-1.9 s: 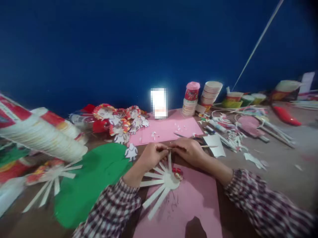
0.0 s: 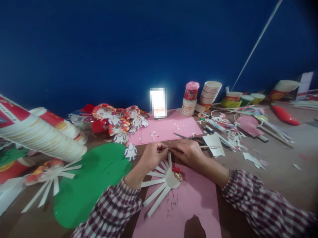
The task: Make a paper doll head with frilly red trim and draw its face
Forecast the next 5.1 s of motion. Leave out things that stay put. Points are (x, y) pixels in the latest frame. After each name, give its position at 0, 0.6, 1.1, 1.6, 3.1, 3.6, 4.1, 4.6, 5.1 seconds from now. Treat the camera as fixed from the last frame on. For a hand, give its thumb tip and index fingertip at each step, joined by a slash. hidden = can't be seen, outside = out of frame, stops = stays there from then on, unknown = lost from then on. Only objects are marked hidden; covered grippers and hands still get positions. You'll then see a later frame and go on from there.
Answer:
cut paper cup with white strips and red curls: (171, 179) (171, 179) (171, 179) (170, 178) (170, 175) (170, 176) (169, 173) stops
left hand: (170, 150)/(172, 150) (171, 152)/(171, 155) (168, 150)/(168, 157) (169, 147)/(169, 154) (167, 148)/(168, 154) (168, 148)/(168, 155) (166, 148)/(168, 151) (166, 149)/(168, 149) (166, 147)/(167, 148)
right hand: (172, 149)/(169, 147) (172, 150)/(172, 152) (172, 150)/(172, 153) (171, 149)/(169, 149) (171, 150)/(168, 149) (171, 152)/(170, 152) (170, 149)/(167, 147) stops

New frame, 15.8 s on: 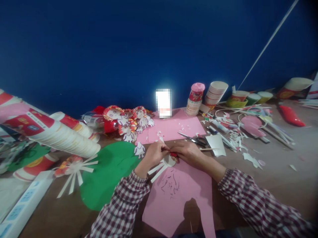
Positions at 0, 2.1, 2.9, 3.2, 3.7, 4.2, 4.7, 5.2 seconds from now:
thin wooden skewer: (201, 149) (201, 147) (202, 147) (202, 144) (176, 145) (211, 147) (207, 145) (205, 146)
left hand: (168, 151)/(170, 152) (168, 151)/(170, 151) (169, 150)/(170, 151) (169, 151)/(170, 151) (169, 152)/(174, 147) (167, 171)/(168, 164) (162, 168)/(165, 167) (160, 157)/(166, 151)
right hand: (174, 152)/(171, 152) (174, 151)/(173, 150) (175, 151)/(172, 150) (176, 151)/(175, 150) (183, 145)/(179, 143) (181, 144)/(180, 142) (177, 144)/(177, 143) (173, 148)/(174, 143)

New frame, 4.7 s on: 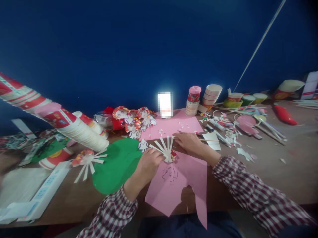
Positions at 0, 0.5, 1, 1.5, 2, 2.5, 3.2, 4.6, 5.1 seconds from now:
cut paper cup with white strips and red curls: (168, 155) (168, 155) (168, 155) (166, 161) (166, 158) (165, 156) (164, 152) (166, 141) (165, 142)
thin wooden skewer: (203, 140) (201, 141) (201, 143) (191, 141) (182, 138) (173, 136) hidden (191, 154) (190, 154)
left hand: (162, 160)/(165, 159) (161, 149)/(166, 144) (162, 151)/(165, 150) (161, 146)/(164, 144) (170, 143)/(171, 138) (157, 150)/(158, 150) (168, 162)/(168, 165) (165, 141)/(164, 144) (162, 139)/(163, 141)
right hand: (176, 139)/(176, 138) (173, 142)/(173, 139) (173, 139)/(174, 137) (173, 146)/(174, 143) (171, 139)/(173, 139) (173, 141)/(174, 137) (170, 137)/(173, 139) (167, 134)/(169, 133) (165, 135)/(168, 135)

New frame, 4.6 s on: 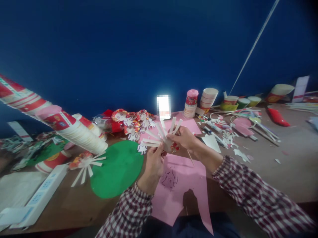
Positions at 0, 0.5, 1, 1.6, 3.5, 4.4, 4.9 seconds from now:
cut paper cup with white strips and red curls: (165, 142) (165, 143) (162, 146) (160, 146) (160, 153) (167, 155) (167, 156)
thin wooden skewer: (189, 155) (189, 155) (187, 147) (183, 142) hidden (200, 147) (200, 143)

